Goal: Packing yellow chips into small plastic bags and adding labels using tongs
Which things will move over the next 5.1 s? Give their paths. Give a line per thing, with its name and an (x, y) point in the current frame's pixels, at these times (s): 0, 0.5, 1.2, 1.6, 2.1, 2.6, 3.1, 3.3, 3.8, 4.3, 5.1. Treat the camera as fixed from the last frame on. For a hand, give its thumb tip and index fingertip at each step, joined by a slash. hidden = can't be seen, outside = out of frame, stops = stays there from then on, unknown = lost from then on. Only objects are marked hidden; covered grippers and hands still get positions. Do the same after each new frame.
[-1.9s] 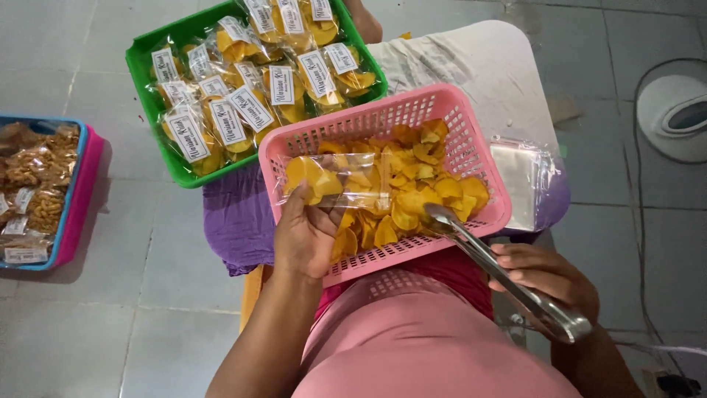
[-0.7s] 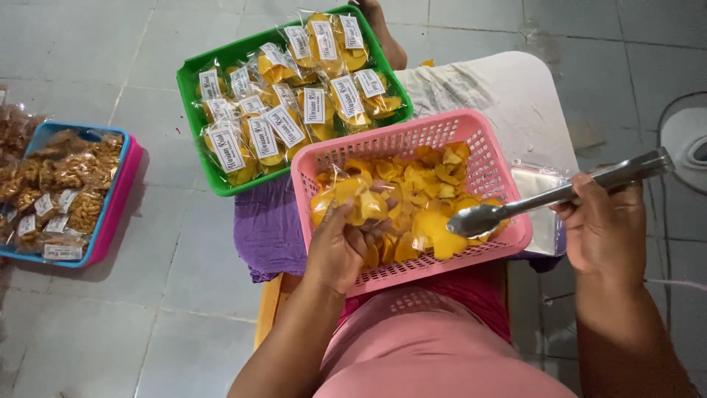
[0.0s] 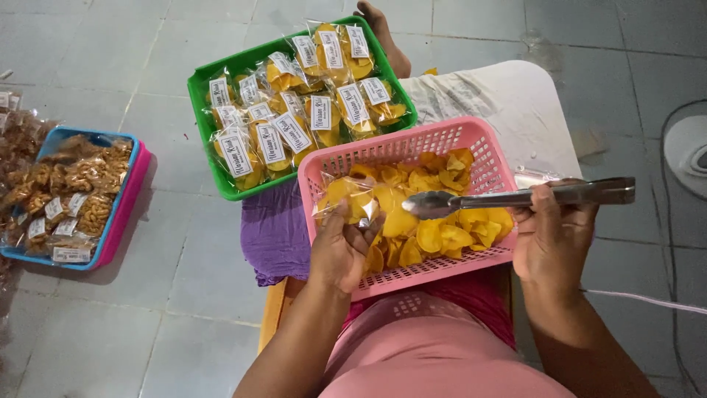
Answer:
metal tongs: (519, 198) (509, 206) (506, 203) (517, 217) (574, 214) (531, 221) (487, 236) (558, 232) (487, 239) (551, 205) (509, 209)
large yellow chip: (395, 209) (377, 202) (386, 207) (381, 186) hidden hidden hidden hidden hidden hidden hidden
yellow chip: hidden hidden hidden hidden (438, 175) (399, 191) (358, 197) hidden hidden hidden hidden
left hand: (339, 203)/(347, 212) (362, 208)/(378, 205) (343, 200)/(376, 193) (354, 203)/(373, 192) (357, 203)/(384, 186) (365, 204)/(391, 196) (368, 203)/(394, 204) (355, 203)/(382, 191) (357, 206)/(381, 192) (372, 211)/(397, 198) (374, 209)/(401, 212)
right hand: (542, 195)/(564, 183) (523, 207)/(550, 200) (533, 201)/(555, 194) (532, 225)/(557, 218) (598, 216)/(621, 223) (546, 220)/(580, 219) (487, 243)/(526, 231) (574, 245)/(619, 240) (469, 245)/(490, 236) (569, 207)/(585, 200) (526, 220)/(540, 204)

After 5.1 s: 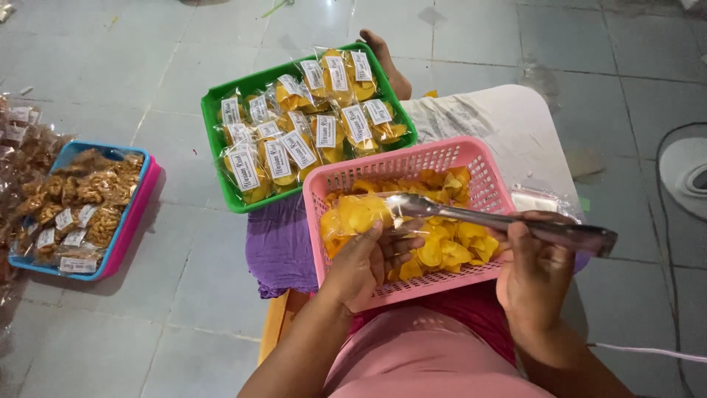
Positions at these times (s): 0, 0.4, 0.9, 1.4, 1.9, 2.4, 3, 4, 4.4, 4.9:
metal tongs: (503, 222) (517, 244) (535, 215) (554, 188) (574, 222) (549, 229) (559, 239) (462, 237) (449, 218) (449, 218)
clear plastic bag of chips: (368, 219) (367, 221) (369, 218) (373, 217) (367, 217) (372, 219) (377, 222) (392, 243) (421, 234) (431, 239)
yellow chip: hidden hidden (457, 178) (452, 171) (435, 207) (409, 208) (411, 209) hidden hidden hidden
left hand: (374, 222)/(400, 225) (374, 223)/(402, 233) (372, 224)/(395, 234) (376, 226)/(404, 232) (378, 226)/(405, 222) (386, 230)/(414, 232) (381, 229)/(404, 235) (390, 249)/(429, 276) (354, 252)/(390, 273) (407, 265)/(404, 231)
right hand: (519, 233)/(532, 218) (528, 254)/(555, 242) (525, 214)/(553, 214) (568, 189)/(584, 184) (596, 224)/(622, 216) (561, 230)/(584, 225) (573, 241)/(605, 238) (458, 262)/(442, 246) (472, 224)/(476, 217) (480, 223)/(480, 211)

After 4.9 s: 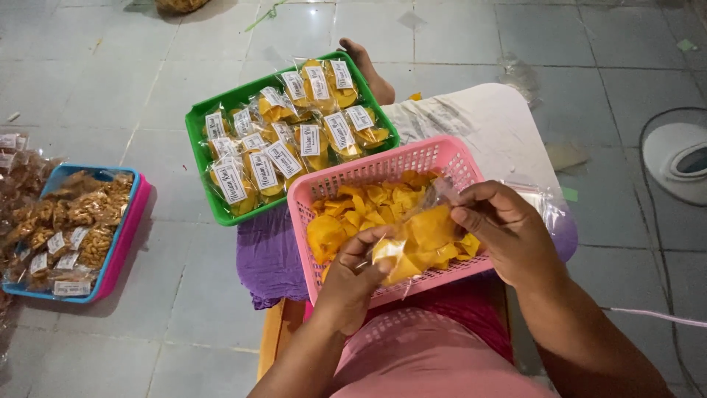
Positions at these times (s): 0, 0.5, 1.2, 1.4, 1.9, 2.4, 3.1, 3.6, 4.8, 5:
clear plastic bag of chips: (414, 238) (412, 246) (414, 248) (384, 231) (381, 225) (386, 230) (387, 229) (386, 233) (394, 236) (395, 234)
white paper label: hidden hidden hidden hidden hidden hidden hidden hidden (530, 166) (506, 189)
left hand: (392, 266)/(388, 231) (394, 268)/(390, 239) (392, 268)/(392, 240) (371, 260)/(368, 223) (368, 251)/(367, 224) (370, 256)/(368, 228) (370, 256)/(368, 225) (373, 253)/(368, 226) (382, 252)/(376, 222) (379, 251)/(374, 222)
right hand: (460, 219)/(459, 207) (439, 231)/(436, 225) (446, 249)/(443, 212) (551, 202)/(560, 183) (491, 178)/(480, 190) (485, 198)/(485, 201) (487, 204)/(483, 186) (487, 202)/(484, 193) (546, 173)/(552, 172) (506, 194)/(508, 194)

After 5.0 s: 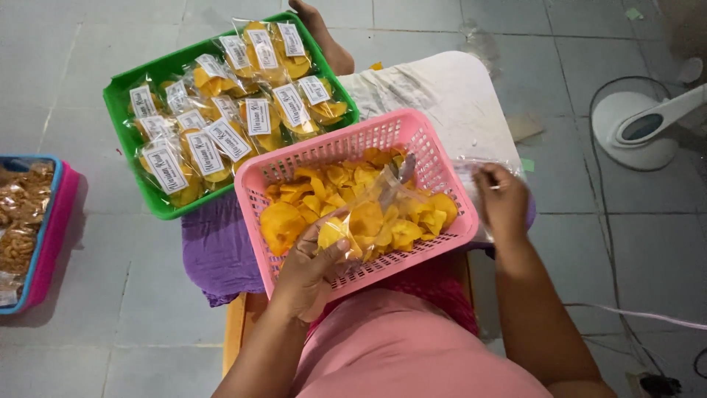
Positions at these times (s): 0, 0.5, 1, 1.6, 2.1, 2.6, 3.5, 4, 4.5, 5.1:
clear plastic bag of chips: (366, 221) (365, 223) (371, 224) (375, 223) (386, 224) stops
white paper label: (477, 168) (495, 160) (442, 183) (394, 215) (409, 217) (399, 226) (396, 220) stops
left hand: (350, 240)/(343, 209) (350, 240)/(343, 210) (357, 245)/(357, 214) (365, 241)/(360, 207) (363, 247)/(365, 214) (364, 247)/(366, 214) (368, 238)/(362, 208) (363, 236)/(360, 205) (362, 238)/(360, 204) (369, 248)/(360, 203)
right hand: (478, 174)/(480, 173) (517, 163)/(517, 161) (476, 181)/(476, 164) (418, 205)/(419, 191) (450, 199)/(426, 201) (415, 232)/(414, 227) (384, 233)/(384, 216) (388, 231)/(389, 204) (400, 227)/(398, 209) (408, 229)/(406, 208)

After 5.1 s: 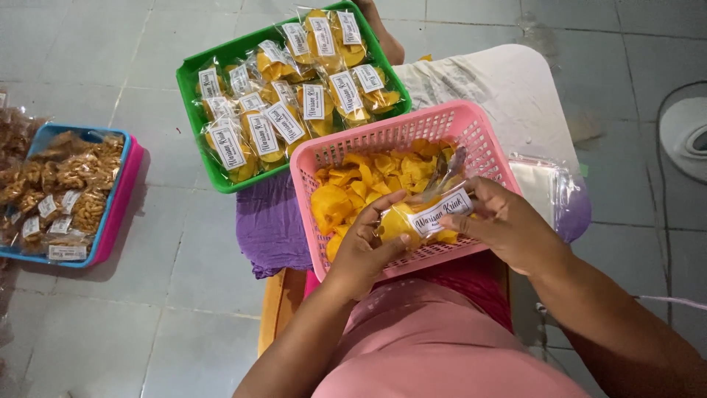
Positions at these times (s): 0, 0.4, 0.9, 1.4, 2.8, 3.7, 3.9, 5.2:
clear plastic bag of chips: (425, 217) (426, 219) (425, 219) (426, 223) (475, 253) (448, 243) (445, 237) (441, 237)
white paper label: (440, 212) (433, 217) (432, 219) (432, 223) (478, 262) (449, 249) (447, 243) (443, 231)
left hand: (409, 239)/(402, 194) (409, 241)/(402, 194) (409, 241)/(400, 194) (410, 237)/(400, 198) (419, 265)/(421, 218) (430, 230)/(426, 223) (415, 218)/(412, 219) (423, 219)/(399, 191)
right hand: (450, 223)/(449, 202) (446, 219)/(446, 213) (452, 222)/(454, 211) (451, 229)/(452, 209) (494, 247)/(495, 240) (475, 223)/(481, 189) (480, 220)/(492, 186) (462, 199)/(450, 209)

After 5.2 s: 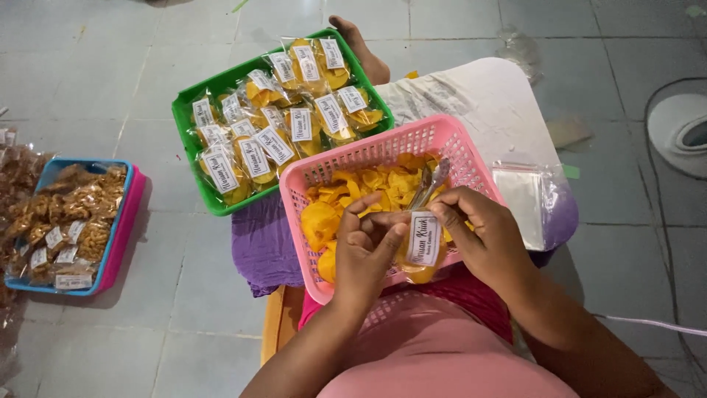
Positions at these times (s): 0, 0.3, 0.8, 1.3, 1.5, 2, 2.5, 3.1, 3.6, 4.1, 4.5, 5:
clear plastic bag of chips: (422, 243) (419, 233) (192, 166) (215, 106) (210, 117) (212, 105) stops
white paper label: (423, 238) (421, 228) (185, 159) (209, 96) (203, 109) (207, 98) stops
empty clear plastic bag: hidden hidden hidden hidden hidden hidden (572, 179) (572, 179) (572, 179) (560, 183) (536, 180) (549, 175)
left hand: (407, 227)/(384, 202) (396, 215)/(395, 225) (157, 159)/(167, 161) (185, 95)/(192, 95) (183, 109)/(178, 109) (418, 35)/(419, 17) (660, 264)/(672, 255) (589, 322)/(598, 314) (494, 280)/(504, 240) (496, 276)/(496, 238) (498, 272)/(504, 241) (487, 274)/(497, 241)
right hand: (439, 206)/(430, 216) (451, 201)/(445, 191) (518, 216)/(514, 202) (513, 208)/(510, 198) (518, 208)/(513, 203) (330, 215)/(295, 183) (355, 346)/(340, 367) (519, 278)/(501, 280) (560, 217)/(548, 206) (547, 207)/(540, 199) (512, 211)/(523, 200) (554, 195)/(557, 189)

